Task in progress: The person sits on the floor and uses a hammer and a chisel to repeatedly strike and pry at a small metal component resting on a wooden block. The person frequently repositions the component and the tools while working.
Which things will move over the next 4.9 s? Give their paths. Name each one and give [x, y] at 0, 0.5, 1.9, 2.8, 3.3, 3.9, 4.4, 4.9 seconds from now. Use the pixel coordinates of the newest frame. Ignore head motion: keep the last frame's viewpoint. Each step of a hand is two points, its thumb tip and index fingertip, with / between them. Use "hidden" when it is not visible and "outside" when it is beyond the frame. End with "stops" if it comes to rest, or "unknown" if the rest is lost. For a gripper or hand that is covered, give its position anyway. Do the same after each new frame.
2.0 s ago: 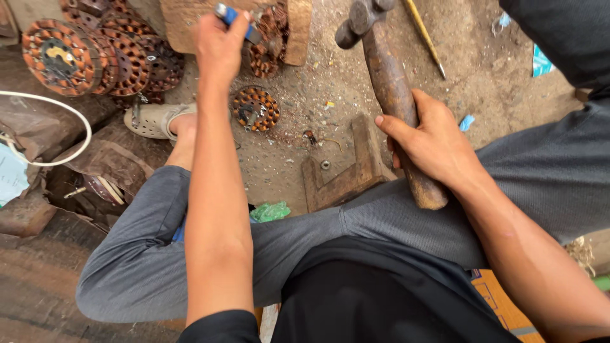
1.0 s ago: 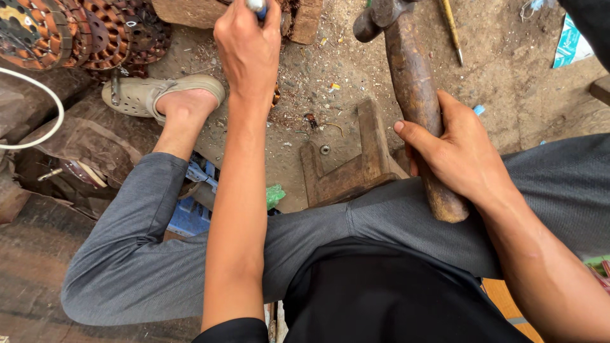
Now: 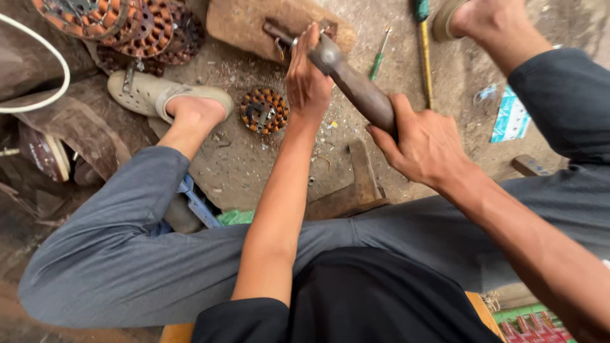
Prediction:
ball-peen hammer with wooden handle: [360, 91] [369, 91] [388, 105] stops
chisel with blue grip: hidden hidden [377, 80] [358, 33] [344, 71] [344, 76] [345, 77] [366, 95]
copper-wound motor stator with shaft: [291, 42] [287, 40] [309, 47] [311, 46] [303, 82] stops
wooden block: [262, 27] [262, 27] [262, 27] [262, 27] [301, 56] [283, 104] stops
left hand: [330, 54]/[314, 25] [335, 44]/[315, 17] [299, 72]/[285, 55] [301, 70]/[286, 49] [274, 100]/[277, 80] [286, 110]/[284, 84] [274, 101]/[277, 84] [278, 100]/[284, 75]
right hand: [377, 137]/[394, 105] [379, 128]/[396, 100] [389, 87]/[397, 83] [350, 29]/[358, 31] [338, 74]/[333, 76] [341, 82]/[335, 82] [342, 84]/[337, 82] [360, 96]/[358, 89]

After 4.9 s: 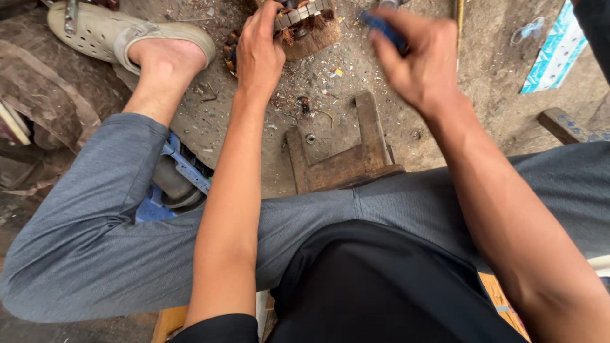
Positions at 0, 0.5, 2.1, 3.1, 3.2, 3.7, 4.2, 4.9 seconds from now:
ball-peen hammer with wooden handle: [389, 4] [389, 4] [389, 4] [415, 3] [415, 23] [407, 4] [408, 26] [408, 26]
chisel with blue grip: [383, 29] [331, 43] hidden [297, 27] [299, 21] outside [289, 37] [477, 87]
copper-wound motor stator with shaft: [303, 15] [306, 16] hidden [309, 5] [311, 3] outside outside outside
left hand: [270, 38]/[276, 3] [272, 35]/outside outside [306, 27]/outside [307, 23]/outside outside [297, 54]/[281, 51] [279, 5]/outside
right hand: [376, 30]/[373, 21] [328, 44]/[328, 34] unknown

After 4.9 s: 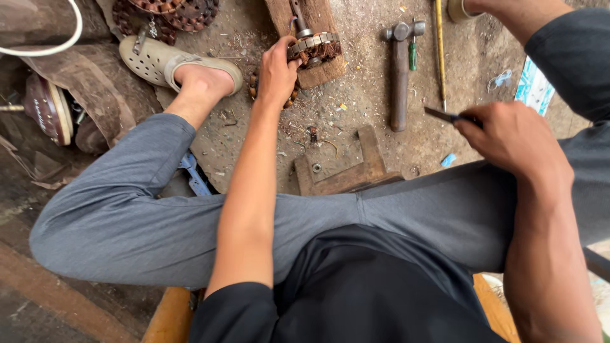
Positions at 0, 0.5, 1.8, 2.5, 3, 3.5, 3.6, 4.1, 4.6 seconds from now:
chisel with blue grip: [459, 119] [444, 106] [424, 85] [334, 72] [333, 68] [320, 49] [317, 46] [303, 27] [308, 64]
copper-wound motor stator with shaft: [313, 47] [332, 47] [322, 45] [317, 48] [317, 51] [306, 54] [301, 59] [310, 59] [320, 58]
left hand: [298, 63]/[292, 34] [312, 40]/[314, 47] [295, 57]/[307, 30] [292, 58]/[305, 30] [294, 66]/[299, 38] [291, 60]/[292, 41] [295, 63]/[296, 46] [319, 50]/[320, 49] [307, 64]/[324, 46]
right hand: [458, 124]/[461, 115] [449, 111]/[449, 103] [421, 91]/[420, 75] [349, 98]/[339, 72] [345, 84]/[337, 70] unknown

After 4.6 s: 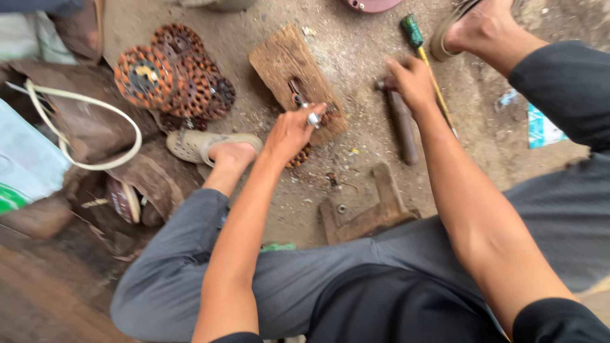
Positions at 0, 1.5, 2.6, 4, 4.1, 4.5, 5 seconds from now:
ball-peen hammer with wooden handle: [402, 122] [415, 134] [384, 158] [360, 159] [377, 139] [356, 163] [358, 163]
chisel with blue grip: [314, 120] [332, 107] [328, 116] [325, 120] [326, 118] [318, 121] [318, 118]
copper-wound motor stator with shaft: [322, 114] [315, 110] [312, 112] stops
right hand: [387, 54]/[389, 62] [396, 178]/[398, 171] [381, 204]/[388, 194] [375, 187]/[384, 186] [380, 180]/[385, 178] [370, 193]/[381, 189] [368, 193]/[378, 189]

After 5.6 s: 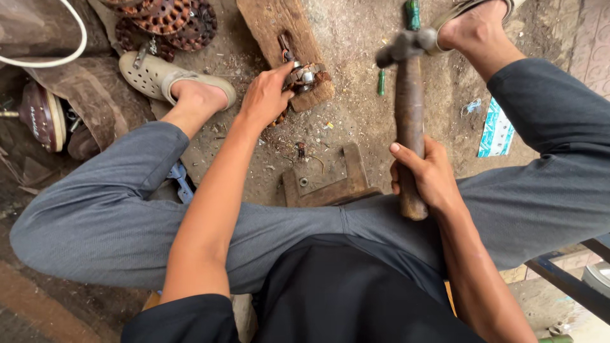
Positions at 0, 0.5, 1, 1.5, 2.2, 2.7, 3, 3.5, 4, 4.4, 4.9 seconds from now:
ball-peen hammer with wooden handle: [409, 114] [372, 118] [400, 118] [394, 119] [390, 119] [381, 120] [371, 124] [358, 135] [351, 136] [353, 153] [357, 121]
chisel with blue grip: [305, 77] [303, 68] [286, 67] [268, 66] [299, 74] [298, 75] [316, 77] [318, 82] [308, 81] [304, 83] [313, 78]
left hand: [289, 93]/[290, 63] [299, 91]/[295, 60] [310, 41]/[302, 43] [274, 67]/[257, 53] [294, 76]/[290, 75] [309, 70]/[306, 63] [315, 85]/[308, 59] [317, 90]/[308, 62] [312, 85]/[304, 61] [310, 80]/[300, 59] [314, 84]/[303, 61]
right hand: [395, 143]/[400, 152] [368, 141]/[369, 154] [397, 132]/[385, 148] [396, 124]/[379, 146] [391, 119]/[373, 141] [377, 128]/[368, 145] [365, 161]/[370, 161] [363, 166]/[368, 172] [359, 161]/[362, 171] [354, 171]/[364, 173] [359, 152]/[358, 155]

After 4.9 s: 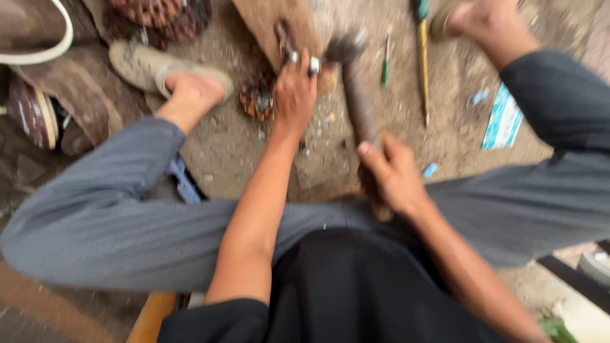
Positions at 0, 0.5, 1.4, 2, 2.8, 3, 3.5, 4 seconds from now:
ball-peen hammer with wooden handle: [360, 114] [409, 107] [393, 109] [386, 110] [368, 110] [342, 132] [349, 132] [352, 109]
chisel with blue grip: [314, 67] [257, 39] [277, 55] [285, 66] [303, 80] [304, 77] [308, 72] [312, 67]
left hand: [315, 72]/[303, 48] [280, 44]/[278, 38] [294, 58]/[292, 58] [302, 69]/[297, 58] [315, 73]/[300, 41] [313, 75]/[299, 41] [304, 68]/[298, 38] [323, 71]/[301, 40]
right hand: [363, 148]/[361, 150] [409, 115]/[393, 131] [394, 118]/[379, 137] [387, 117]/[374, 136] [372, 154]/[382, 145] [354, 173]/[368, 158] [354, 174]/[362, 162] [353, 146]/[360, 141]

